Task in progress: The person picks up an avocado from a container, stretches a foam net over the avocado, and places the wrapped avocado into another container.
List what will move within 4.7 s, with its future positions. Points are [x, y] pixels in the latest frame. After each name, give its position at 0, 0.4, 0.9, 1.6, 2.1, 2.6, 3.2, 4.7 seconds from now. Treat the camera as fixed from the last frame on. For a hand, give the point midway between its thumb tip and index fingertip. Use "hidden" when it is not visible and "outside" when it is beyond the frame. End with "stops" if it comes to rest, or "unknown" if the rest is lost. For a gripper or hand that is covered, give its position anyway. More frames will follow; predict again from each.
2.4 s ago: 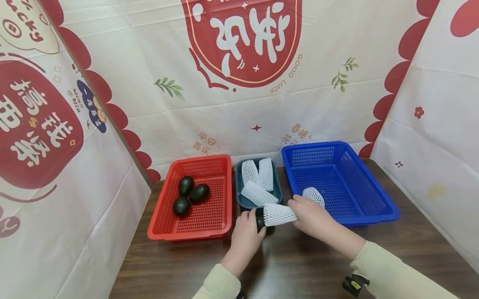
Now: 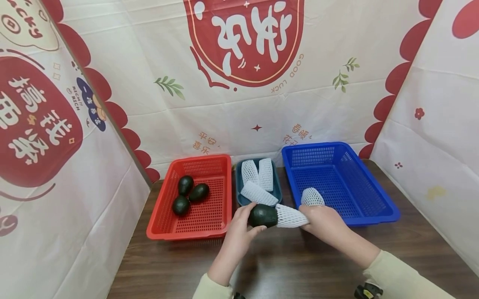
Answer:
dark green avocado: [263, 216] [268, 217] [272, 220] [274, 218] [274, 217] [274, 217] [273, 219] [327, 186]
white foam net: [291, 217] [287, 219] [285, 219] [282, 217] [279, 217] [275, 217] [273, 219] [324, 184]
left hand: [269, 214] [275, 216] [274, 213] [273, 212] [273, 214] [273, 215] [276, 218] [307, 216]
right hand: [309, 221] [304, 222] [302, 221] [293, 216] [287, 215] [281, 216] [279, 218] [333, 186]

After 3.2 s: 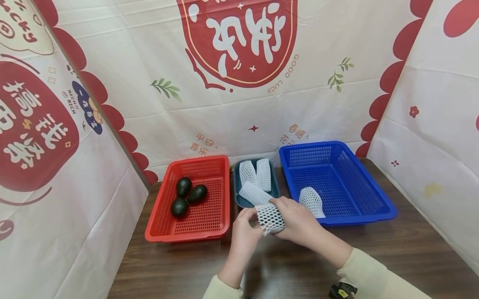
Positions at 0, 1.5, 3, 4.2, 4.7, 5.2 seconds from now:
dark green avocado: [270, 218] [323, 185] [331, 196] stops
white foam net: [270, 218] [319, 183] [328, 195] [329, 198] [329, 200] [332, 196]
left hand: [274, 217] [305, 215] [319, 220] [319, 220] [308, 209] [281, 203]
right hand: [277, 217] [329, 185] [341, 195] [344, 194] [338, 191] [312, 191]

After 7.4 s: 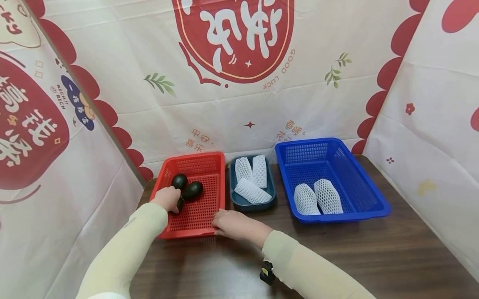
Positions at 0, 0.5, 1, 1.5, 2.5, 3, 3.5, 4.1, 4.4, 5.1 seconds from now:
dark green avocado: [178, 203] [179, 203] [178, 207] [178, 202] [211, 203] [230, 210] [248, 210] [255, 215] stops
left hand: [186, 206] [186, 208] [188, 210] [188, 203] [221, 204] [236, 209] [249, 207] [255, 214] stops
right hand: [221, 233] [221, 233] [220, 233] [220, 232] [235, 200] [251, 204] [267, 206] [272, 214] stops

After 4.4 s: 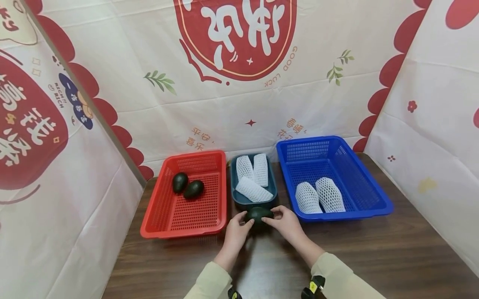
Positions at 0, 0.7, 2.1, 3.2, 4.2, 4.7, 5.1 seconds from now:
dark green avocado: [259, 218] [257, 218] [262, 228] [258, 216] stops
left hand: [258, 215] [258, 213] [267, 224] [264, 212] [259, 208] [256, 205] [256, 201]
right hand: [274, 215] [273, 216] [268, 200] [269, 194] [267, 196] [269, 184] [268, 187]

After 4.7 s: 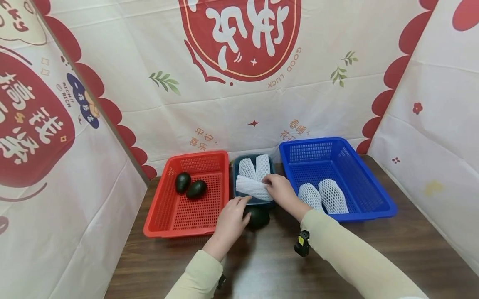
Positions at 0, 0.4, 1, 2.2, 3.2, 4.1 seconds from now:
white foam net: [254, 189] [260, 198] [263, 206] [278, 212] [282, 213] [285, 213]
left hand: [259, 205] [259, 201] [260, 199] [265, 215] [266, 215] [254, 212]
right hand: [271, 184] [270, 187] [271, 196] [298, 212] [300, 214] [303, 216]

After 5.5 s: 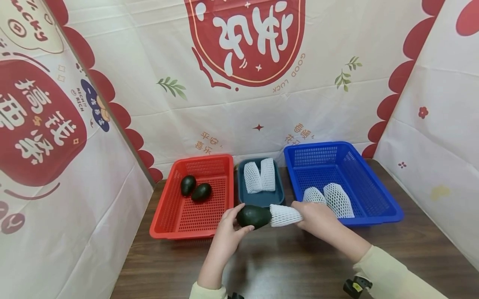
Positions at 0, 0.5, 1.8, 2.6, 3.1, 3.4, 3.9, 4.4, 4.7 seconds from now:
dark green avocado: [254, 217] [255, 217] [262, 216] [266, 218] [267, 220] [268, 219] [280, 215] [314, 189] [336, 176]
white foam net: [286, 216] [287, 216] [275, 217] [272, 218] [269, 220] [270, 219] [281, 215] [314, 189] [336, 176]
left hand: [257, 215] [257, 215] [268, 216] [268, 215] [271, 217] [273, 216] [279, 213] [299, 211] [314, 212]
right hand: [301, 218] [301, 219] [280, 218] [273, 218] [271, 221] [270, 220] [284, 214] [317, 187] [339, 175]

